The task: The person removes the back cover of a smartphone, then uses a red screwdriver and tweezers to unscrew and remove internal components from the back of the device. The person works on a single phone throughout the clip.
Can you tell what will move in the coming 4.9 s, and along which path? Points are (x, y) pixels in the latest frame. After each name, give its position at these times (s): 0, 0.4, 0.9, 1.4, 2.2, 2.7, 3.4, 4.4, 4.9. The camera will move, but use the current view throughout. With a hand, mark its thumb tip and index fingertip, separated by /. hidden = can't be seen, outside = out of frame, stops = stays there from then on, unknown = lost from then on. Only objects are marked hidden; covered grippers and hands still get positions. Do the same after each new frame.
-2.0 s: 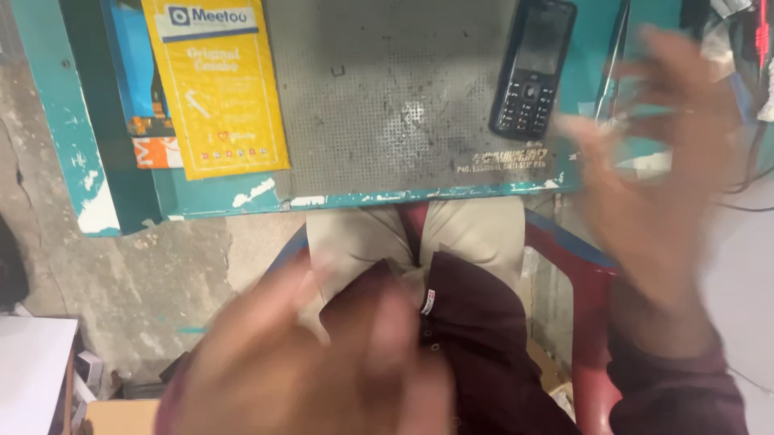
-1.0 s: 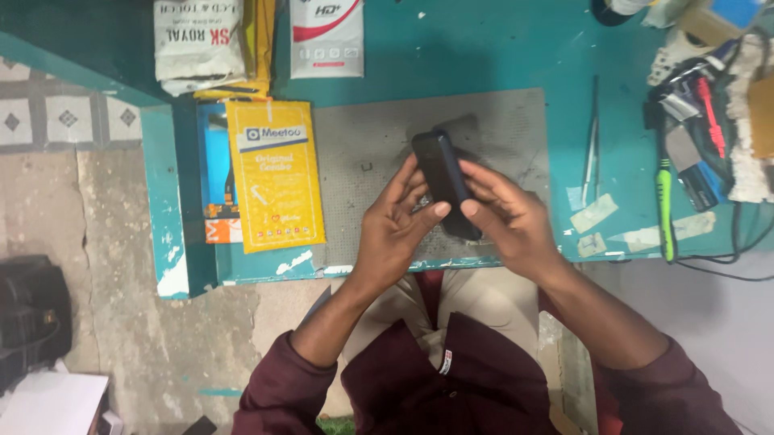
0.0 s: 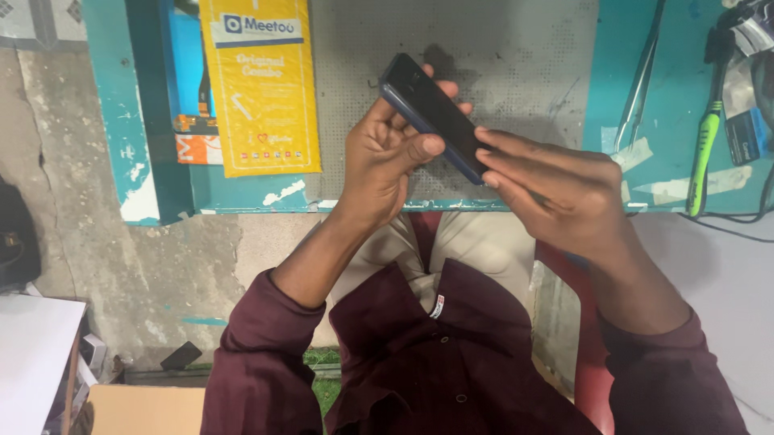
dark keypad phone: (437, 118) (436, 120) (447, 128) (444, 126) (443, 119) (449, 125) (440, 125) (441, 121) (423, 101)
dark phone back cover: (441, 114) (441, 114) (453, 124) (450, 121) (450, 117) (456, 124) (461, 126) (549, 55) (549, 55)
black phone battery: hidden hidden hidden hidden hidden hidden hidden (459, 132) (432, 116)
left hand: (440, 141)/(427, 74) (448, 150)/(426, 74) (457, 155)/(436, 80) (461, 157)/(431, 79) (466, 164)/(438, 81) (471, 171)/(450, 81) (472, 172)/(423, 80) (439, 156)/(430, 69) unknown
right hand: (489, 174)/(486, 152) (486, 172)/(484, 151) (486, 180)/(487, 142) (485, 178)/(486, 147) (482, 167)/(486, 156) (470, 161)/(473, 143) (481, 121)/(478, 98) unknown

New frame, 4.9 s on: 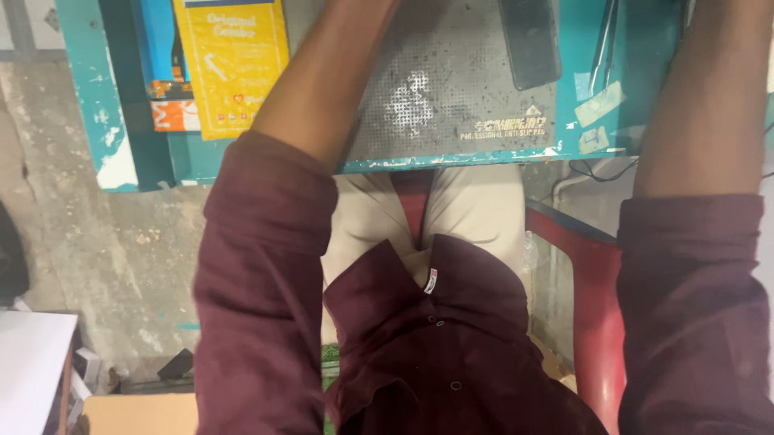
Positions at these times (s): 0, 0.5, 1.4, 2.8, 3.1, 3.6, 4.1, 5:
dark keypad phone: (406, 61) (384, 37) (414, 99) (422, 94) (421, 91) (415, 92) (407, 83) (384, 70)
green and black brush: (683, 74) (683, 74) (535, 69) (534, 41) (535, 28) (516, 67) (501, 104) (491, 119)
black phone battery: (416, 77) (387, 58) (409, 118) (418, 113) (416, 113) (412, 112) (406, 101) (386, 87)

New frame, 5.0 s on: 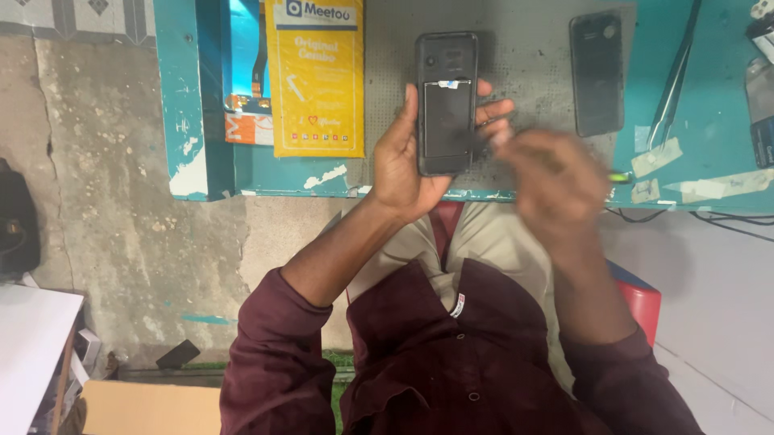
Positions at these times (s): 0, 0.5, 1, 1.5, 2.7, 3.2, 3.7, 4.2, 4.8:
dark keypad phone: (446, 104) (473, 119) (461, 113) (446, 108) (439, 105) (446, 111) (424, 103) stops
green and black brush: (550, 162) (537, 165) (581, 137) (538, 169) (472, 220) (508, 169) (475, 226) (475, 206) (474, 189)
black phone battery: (446, 120) (467, 137) (457, 133) (444, 126) (443, 125) (447, 131) (429, 120) (428, 115) (436, 113)
left hand: (405, 87)/(483, 91) (429, 101)/(496, 96) (417, 94)/(487, 89) (400, 88)/(473, 87) (392, 97)/(465, 79) (400, 101)/(473, 94) (379, 97)/(450, 80) (380, 92)/(448, 79) (383, 92)/(457, 81)
right hand: (521, 153)/(501, 141) (512, 143)/(499, 149) (540, 127)/(530, 125) (516, 169)/(501, 164) (468, 204)/(458, 183) (501, 163)/(503, 135) (467, 220)/(459, 194) (463, 188)/(459, 171) (462, 177)/(462, 157)

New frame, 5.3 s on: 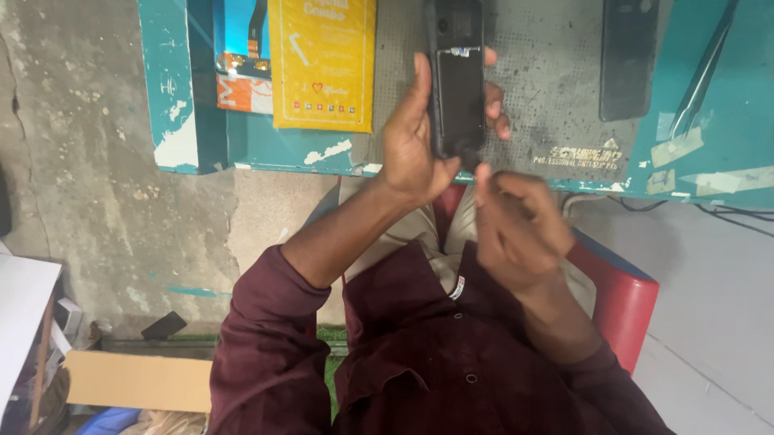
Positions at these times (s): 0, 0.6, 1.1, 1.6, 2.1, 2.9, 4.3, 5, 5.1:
dark keypad phone: (457, 76) (455, 78) (470, 102) (492, 121) (497, 130) (486, 123) (482, 117) (484, 106) (481, 106)
green and black brush: (491, 203) (468, 181) (529, 62) (645, 55) (688, 84) (678, 85) (632, 87) (628, 150) (644, 107)
black phone battery: (460, 92) (459, 98) (474, 121) (483, 141) (487, 151) (478, 144) (474, 138) (477, 128) (474, 127)
left hand: (408, 59)/(490, 65) (412, 71)/(476, 50) (437, 85)/(483, 45) (448, 95)/(497, 91) (450, 100)/(508, 96) (448, 88)/(501, 91) (441, 78)/(506, 85) (435, 75)/(508, 73) (435, 72)/(509, 75)
right hand: (476, 182)/(476, 172) (453, 174)/(448, 139) (519, 64)/(512, 25) (608, 65)/(586, 26) (637, 68)/(595, 71) (596, 72)/(568, 65) (584, 85)/(574, 75) (554, 135)/(528, 131) (578, 110)/(557, 100)

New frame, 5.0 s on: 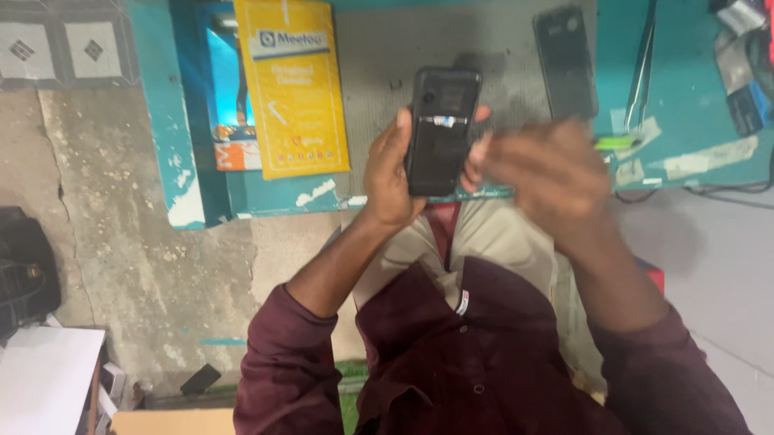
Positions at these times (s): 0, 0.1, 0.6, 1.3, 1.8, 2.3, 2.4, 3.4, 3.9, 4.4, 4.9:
dark keypad phone: (441, 130) (438, 131) (434, 123) (437, 115) (428, 109) (422, 113) (421, 105) (416, 103) (433, 107) (451, 116) (455, 127)
green and black brush: (556, 147) (562, 111) (512, 165) (485, 138) (513, 115) (486, 173) (496, 162) (610, 82) (669, 41) stops
black phone battery: (439, 150) (436, 150) (432, 141) (434, 129) (429, 126) (423, 132) (423, 124) (424, 119) (439, 129) (449, 138) (448, 149)
left hand: (391, 112)/(458, 99) (391, 110)/(459, 100) (387, 106)/(448, 88) (365, 110)/(445, 86) (373, 99)/(439, 75) (373, 99)/(444, 77) (373, 100)/(440, 76) (374, 104)/(423, 70) (392, 113)/(435, 76) (412, 124)/(456, 93) (416, 130)/(458, 98)
right hand: (505, 145)/(479, 145) (522, 120)/(497, 116) (471, 162)/(451, 161) (450, 149)/(434, 144) (480, 133)/(459, 130) (458, 175)/(445, 175) (470, 168)/(457, 169) (674, 43)/(661, 16) (457, 141)/(468, 113) (451, 118)/(467, 100) (464, 116)/(475, 118)

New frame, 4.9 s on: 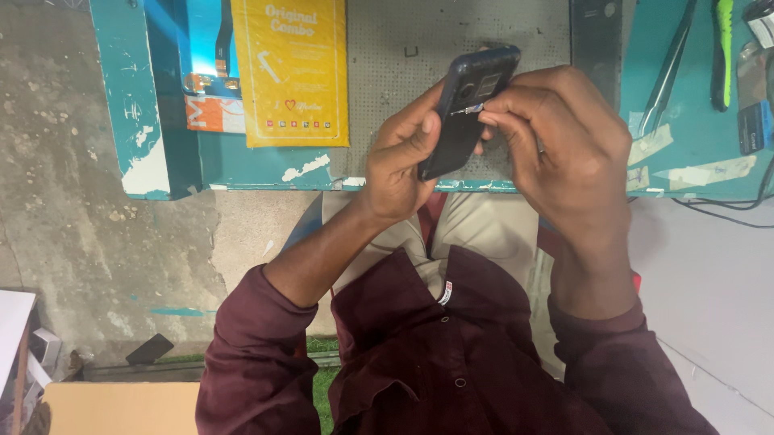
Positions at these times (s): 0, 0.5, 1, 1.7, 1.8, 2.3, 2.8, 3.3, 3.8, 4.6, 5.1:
dark keypad phone: (467, 112) (466, 116) (464, 111) (450, 89) (446, 88) (436, 90) (402, 81) (413, 77) (411, 77) (424, 104) (389, 82)
dark phone back cover: (597, 42) (597, 42) (597, 42) (597, 42) (597, 42) (597, 42) (597, 42) (607, 75) (522, 30) hidden hidden
black phone battery: (458, 137) (463, 146) (470, 146) (677, 72) (689, 82) (713, 102) (596, 80) (589, 64) (512, 21) hidden hidden
left hand: (425, 111)/(472, 80) (423, 110)/(472, 78) (422, 106)/(478, 81) (409, 86)/(457, 53) (407, 85)/(450, 50) (394, 87)/(439, 50) (362, 87)/(398, 42) (369, 88)/(405, 40) (364, 88)/(402, 39) (371, 94)/(408, 73) (364, 124)/(344, 59)
right hand: (484, 103)/(498, 107) (488, 124)/(505, 115) (487, 145)/(510, 123) (725, 88)/(726, 66) unknown

